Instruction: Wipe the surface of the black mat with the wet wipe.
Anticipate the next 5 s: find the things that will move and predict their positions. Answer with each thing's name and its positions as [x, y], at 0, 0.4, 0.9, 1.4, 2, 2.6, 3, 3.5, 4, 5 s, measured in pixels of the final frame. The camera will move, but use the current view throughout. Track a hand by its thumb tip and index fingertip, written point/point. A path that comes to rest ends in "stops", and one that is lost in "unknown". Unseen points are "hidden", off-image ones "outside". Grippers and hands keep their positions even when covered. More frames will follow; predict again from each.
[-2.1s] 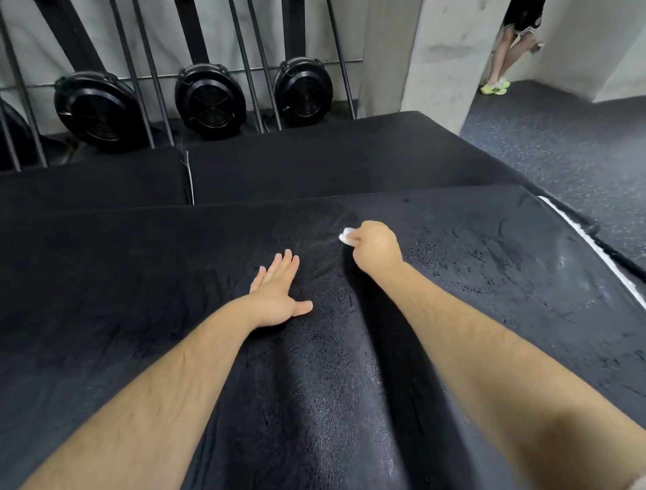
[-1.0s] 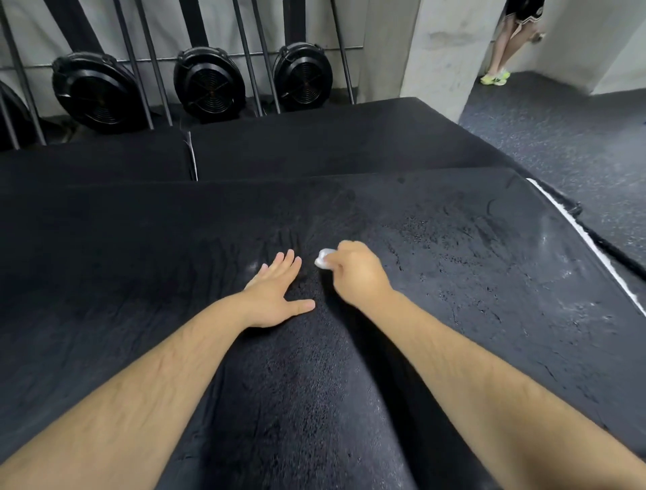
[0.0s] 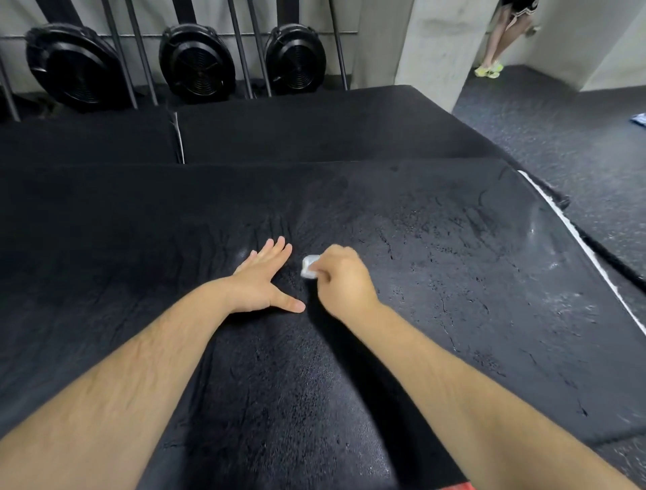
white wet wipe: [310, 267] [320, 266] [296, 298] [336, 274] [335, 292] [322, 314] [329, 313] [319, 304] [287, 351] outside
left hand: [303, 307]/[290, 242] [303, 307]/[292, 243] [298, 314]/[292, 256] [293, 324]/[293, 283] [292, 358]/[300, 322] [290, 359]/[300, 326] [284, 352]/[300, 339] [286, 358]/[300, 341] [285, 377]/[286, 364] [234, 443]/[275, 427]
right hand: [331, 273]/[317, 284] [341, 276]/[324, 279] [312, 305]/[296, 313] [355, 281]/[339, 294] [354, 300]/[344, 306] [345, 318]/[340, 332] [331, 313]/[345, 327] [340, 309]/[329, 316] [307, 355]/[293, 359] [291, 486]/outside

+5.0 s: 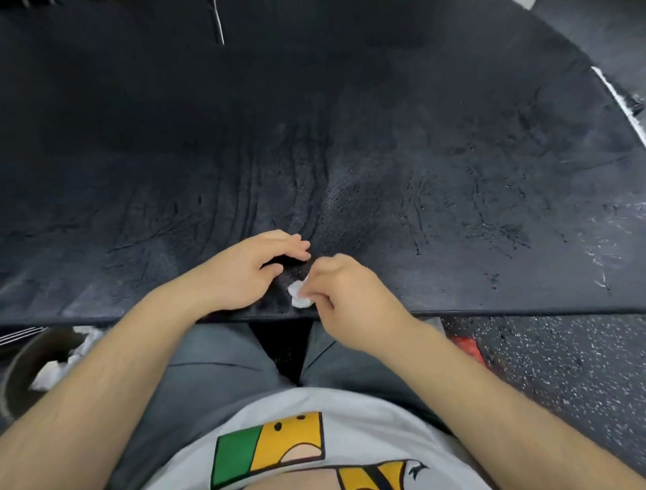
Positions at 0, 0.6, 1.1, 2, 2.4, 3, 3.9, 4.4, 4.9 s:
white wet wipe: [300, 294] [327, 285] [352, 288] [392, 263] [413, 227] [404, 199] [389, 167] [417, 119] [384, 123]
left hand: [275, 265]/[309, 257] [315, 281]/[331, 250] [331, 278]/[353, 251] [362, 271]/[386, 252] [361, 273]/[385, 252] [364, 269]/[386, 250] [356, 159]/[357, 125] [353, 162]/[355, 127] [354, 167]/[356, 130]
right hand: [321, 293]/[298, 301] [348, 288]/[326, 293] [370, 295]/[349, 295] [396, 276]/[382, 270] [424, 233]/[409, 233] [414, 204]/[398, 212] [408, 177]/[385, 172] [429, 127]/[414, 132] [406, 127]/[389, 132]

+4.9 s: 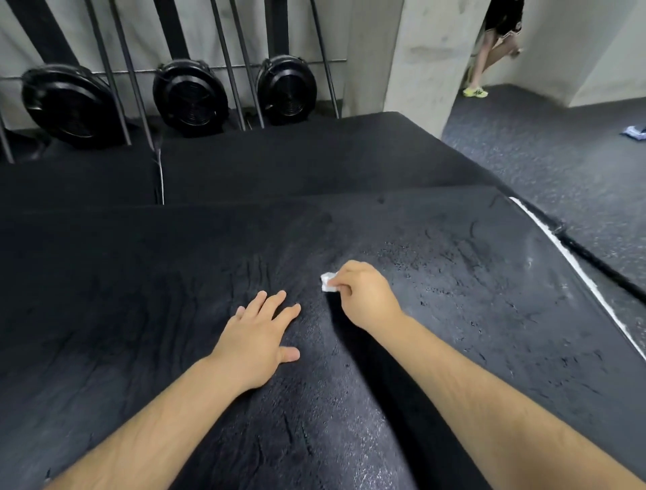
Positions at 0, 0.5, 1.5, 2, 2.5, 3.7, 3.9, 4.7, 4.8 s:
white wet wipe: [329, 282] [327, 236] [339, 300] [337, 235] [330, 202] [173, 217] [188, 226] [185, 230] [181, 239]
black mat with white edge strip: [288, 349] [288, 349] [288, 349] [288, 349] [306, 302] [198, 335] [210, 353] stops
left hand: [299, 347]/[298, 299] [293, 356]/[308, 274] [294, 355]/[307, 279] [320, 317]/[309, 278] [318, 196]/[299, 193] [142, 222]/[125, 220] [179, 252]/[169, 231] [178, 259]/[171, 233] [176, 261]/[171, 233]
right hand: [352, 286]/[336, 289] [343, 240]/[331, 240] [359, 303]/[344, 309] [355, 239]/[347, 240] [335, 200]/[333, 180] [190, 221]/[177, 209] [212, 235]/[191, 220] [188, 239]/[191, 224] [178, 255]/[183, 239]

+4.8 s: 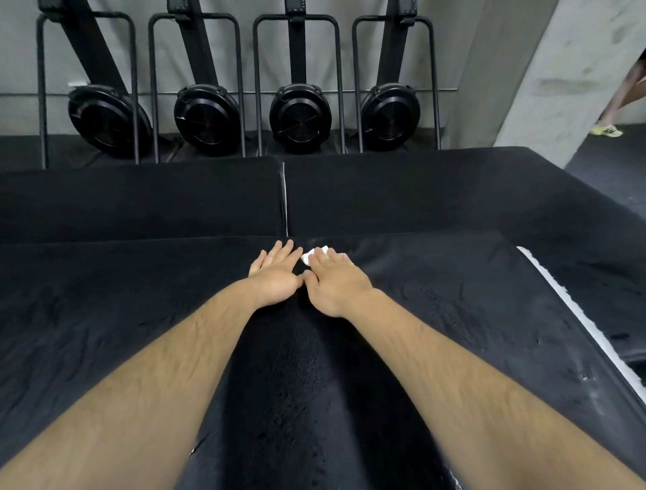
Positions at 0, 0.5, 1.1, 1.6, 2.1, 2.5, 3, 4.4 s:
white wet wipe: [312, 256] [321, 268] [315, 279] [326, 281] [311, 297] [311, 315] [333, 334] [306, 400]
left hand: [301, 275]/[299, 247] [301, 276]/[298, 245] [306, 290]/[302, 261] [300, 324]/[298, 279] [296, 329]/[300, 280] [300, 330]/[301, 280] [295, 366]/[303, 311] [279, 399]/[284, 351]
right hand: [309, 272]/[311, 255] [321, 286]/[323, 263] [308, 298]/[308, 279] [325, 295]/[326, 276] [305, 321]/[309, 296] [308, 339]/[308, 311] [339, 356]/[334, 325] [318, 438]/[310, 386]

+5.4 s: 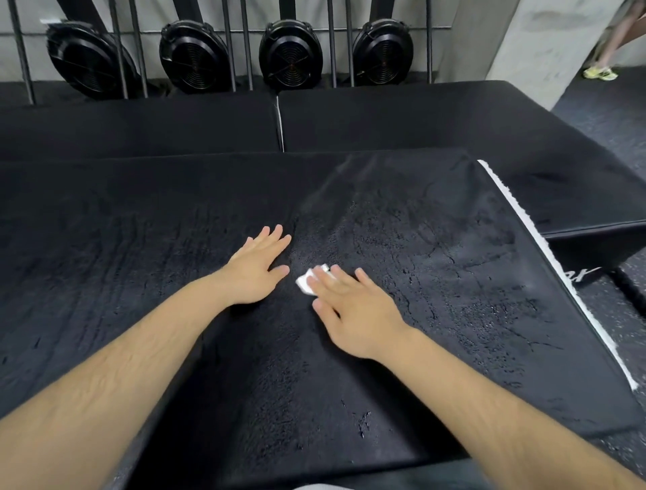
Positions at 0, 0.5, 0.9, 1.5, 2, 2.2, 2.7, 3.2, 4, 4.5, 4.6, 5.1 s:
white wet wipe: [308, 280] [308, 284] [306, 292] [310, 296] [304, 333] [315, 306] [312, 341] [309, 372] [292, 428] [326, 446] [360, 436] [362, 401]
left hand: [288, 265]/[288, 230] [296, 320]/[291, 267] [296, 320]/[291, 268] [288, 321]/[289, 282] [286, 321]/[289, 282] [288, 322]/[289, 282] [291, 366]/[294, 319] [292, 364]/[294, 319] [283, 391]/[298, 339] [292, 392]/[304, 337] [292, 391]/[304, 336] [329, 388]/[330, 329]
right hand: [322, 299]/[310, 274] [305, 310]/[307, 280] [304, 321]/[306, 285] [305, 320]/[316, 286] [292, 366]/[308, 321] [310, 333]/[319, 296] [304, 364]/[313, 327] [317, 390]/[310, 354] [301, 475]/[296, 418] outside/[337, 457] [363, 489]/[371, 447] [365, 449]/[375, 404]

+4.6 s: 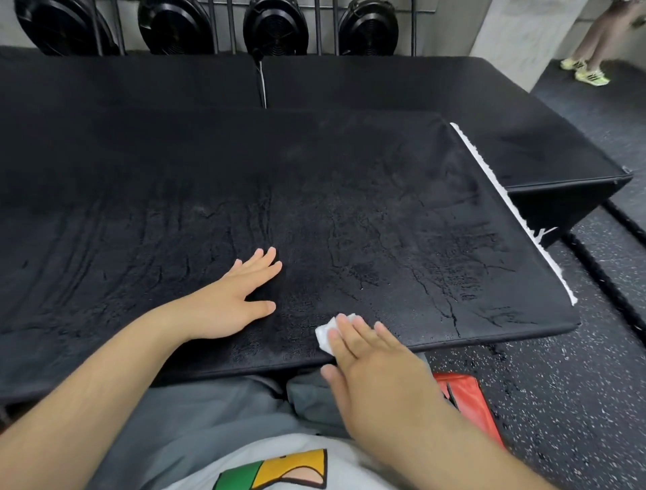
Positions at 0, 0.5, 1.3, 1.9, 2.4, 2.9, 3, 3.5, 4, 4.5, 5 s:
white wet wipe: [330, 334] [332, 306] [354, 301] [352, 263] [326, 266] [341, 219] [340, 220] [338, 227] [324, 204] [319, 185] [319, 178]
left hand: [271, 304]/[282, 259] [304, 299]/[306, 252] [324, 289]/[334, 253] [327, 276]/[329, 237] [326, 274]/[315, 226] [318, 249]/[314, 198] [318, 248]/[313, 199] [320, 247]/[314, 199] [308, 227]/[304, 171] [304, 229]/[302, 174] [307, 223]/[305, 178]
right hand: [330, 368]/[340, 348] [333, 340]/[345, 313] [344, 331]/[372, 312] [336, 290]/[365, 270] [309, 281]/[334, 268] [324, 231]/[346, 216] [323, 229]/[348, 216] [317, 246]/[343, 246] [313, 216]/[330, 197] [303, 198]/[323, 180] [315, 187]/[321, 172]

